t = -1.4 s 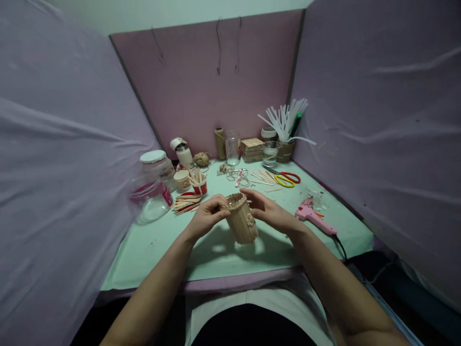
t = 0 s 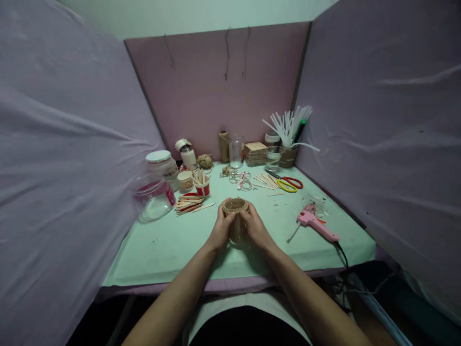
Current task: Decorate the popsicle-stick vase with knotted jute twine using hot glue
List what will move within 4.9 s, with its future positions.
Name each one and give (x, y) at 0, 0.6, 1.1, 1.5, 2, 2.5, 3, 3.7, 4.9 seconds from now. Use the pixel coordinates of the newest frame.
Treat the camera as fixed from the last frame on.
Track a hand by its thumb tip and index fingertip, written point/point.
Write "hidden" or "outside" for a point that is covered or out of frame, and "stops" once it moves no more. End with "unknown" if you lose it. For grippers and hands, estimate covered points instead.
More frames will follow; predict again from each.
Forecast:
popsicle-stick vase: (236, 221) (235, 222) (230, 221) (232, 230) (233, 228) (236, 226) (236, 226) (237, 223) (227, 216)
left hand: (234, 211)/(230, 200) (233, 213)/(229, 201) (220, 199)/(236, 200) (228, 211)/(239, 208) (232, 214)/(235, 202) (239, 217)/(230, 198) (241, 218)/(228, 198) (241, 218)/(226, 197) (214, 199)/(229, 197)
right hand: (241, 209)/(238, 201) (240, 210)/(238, 200) (243, 200)/(238, 195) (236, 207)/(232, 207) (238, 208)/(235, 209) (236, 212)/(231, 207) (240, 213)/(235, 205) (239, 211)/(237, 203) (227, 230)/(238, 206)

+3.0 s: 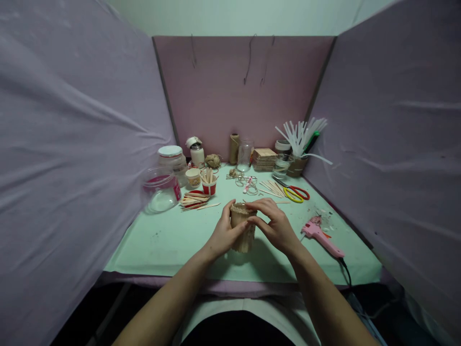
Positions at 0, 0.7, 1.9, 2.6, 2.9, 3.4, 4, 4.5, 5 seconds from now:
popsicle-stick vase: (243, 228) (244, 225) (234, 217) (230, 221) (231, 220) (234, 221) (239, 221) (240, 222) (235, 214)
left hand: (249, 220)/(236, 199) (248, 221)/(234, 198) (223, 198)/(237, 199) (211, 203)/(229, 196) (209, 196)/(230, 193) (213, 200)/(231, 193) (218, 204)/(240, 201) (213, 207)/(242, 202) (209, 200)/(228, 193)
right hand: (249, 216)/(244, 207) (247, 214)/(247, 205) (231, 231)/(246, 208) (234, 237)/(237, 212) (241, 229)/(235, 213) (246, 223)/(235, 213) (252, 218)/(233, 220) (252, 218)/(232, 221) (239, 225)/(241, 207)

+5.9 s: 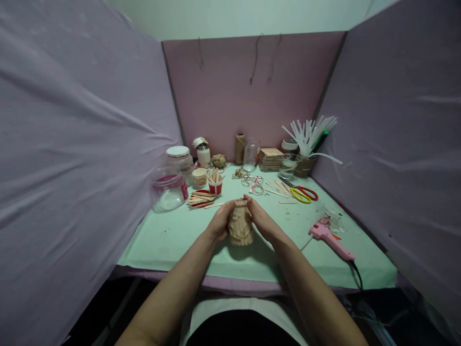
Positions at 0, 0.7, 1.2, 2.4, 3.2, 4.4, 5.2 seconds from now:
popsicle-stick vase: (241, 223) (242, 185) (242, 189) (250, 200) (242, 191) (248, 180) (236, 183)
left hand: (234, 197)/(241, 198) (235, 184)/(239, 186) (241, 197)/(242, 190) (245, 208)/(254, 203) (249, 202)/(240, 188) (222, 181)/(219, 179) (231, 188)/(229, 187)
right hand: (248, 196)/(241, 194) (237, 198)/(249, 184) (251, 189)/(251, 184) (269, 181)/(256, 182) (246, 191)/(246, 189) (242, 188)/(252, 170) (254, 199)/(255, 201)

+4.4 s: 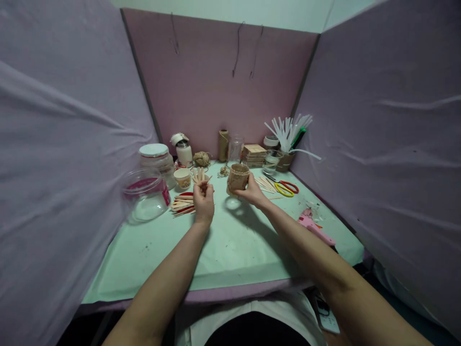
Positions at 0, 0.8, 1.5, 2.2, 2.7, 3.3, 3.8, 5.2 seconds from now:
popsicle-stick vase: (238, 180) (225, 181) stops
long loose jute twine strand: (226, 175) (226, 175) (226, 175) (242, 180) (251, 146) (333, 83) (242, 230) (219, 225)
small wound bundle of jute twine: (224, 171) (224, 171) (224, 171) (223, 170) (265, 121) (351, 29) (285, 147) (260, 174)
left hand: (211, 184)/(207, 182) (220, 190)/(219, 189) (231, 201)/(233, 201) (231, 202)/(234, 203) (233, 201)/(236, 201) (304, 187)/(297, 179) (190, 203)/(189, 222) (146, 228)/(147, 234)
right hand: (232, 189)/(241, 170) (244, 199)/(244, 201) (283, 215)/(280, 219) (225, 173)/(220, 169) (262, 128)/(263, 118) (345, 41)/(372, 16) (288, 137)/(289, 137) (258, 170)/(260, 168)

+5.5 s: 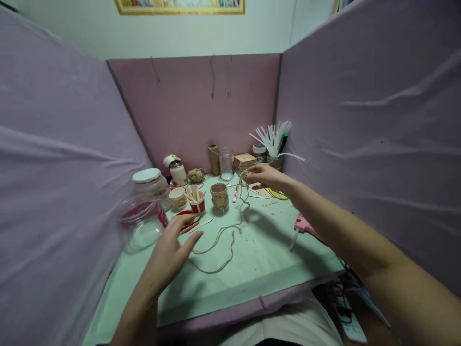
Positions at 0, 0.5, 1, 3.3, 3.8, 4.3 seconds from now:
long loose jute twine strand: (227, 231) (237, 212) (244, 221) (320, 251) (315, 234) (275, 236)
small wound bundle of jute twine: (246, 175) (250, 183) (252, 180) (239, 195) (252, 184) hidden
left hand: (200, 231)/(199, 218) (239, 190)/(235, 187) (243, 182)/(240, 181) (239, 189)/(239, 186) (253, 177)/(251, 176) unknown
right hand: (245, 179)/(245, 173) (247, 187)/(248, 177) (250, 177)/(253, 174) (404, 149)/(403, 167) (326, 159)/(329, 168) (284, 155)/(289, 161)

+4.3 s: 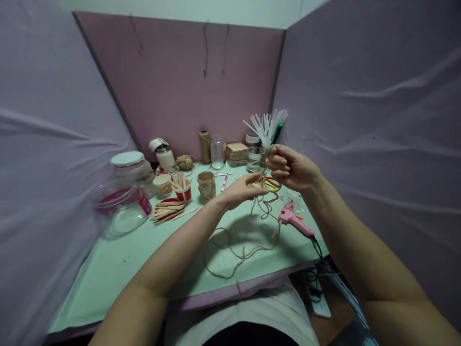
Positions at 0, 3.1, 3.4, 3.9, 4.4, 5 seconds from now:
long loose jute twine strand: (249, 231) (216, 247) (216, 242) (216, 235) (206, 229) (224, 225)
small wound bundle of jute twine: hidden (125, 228) (135, 229) (154, 233) (196, 243) (243, 157)
right hand: (272, 144)/(276, 151) (303, 160)/(293, 161) (257, 197)/(246, 190) (217, 276)/(210, 267) (207, 242)/(206, 247) (210, 242)/(208, 245)

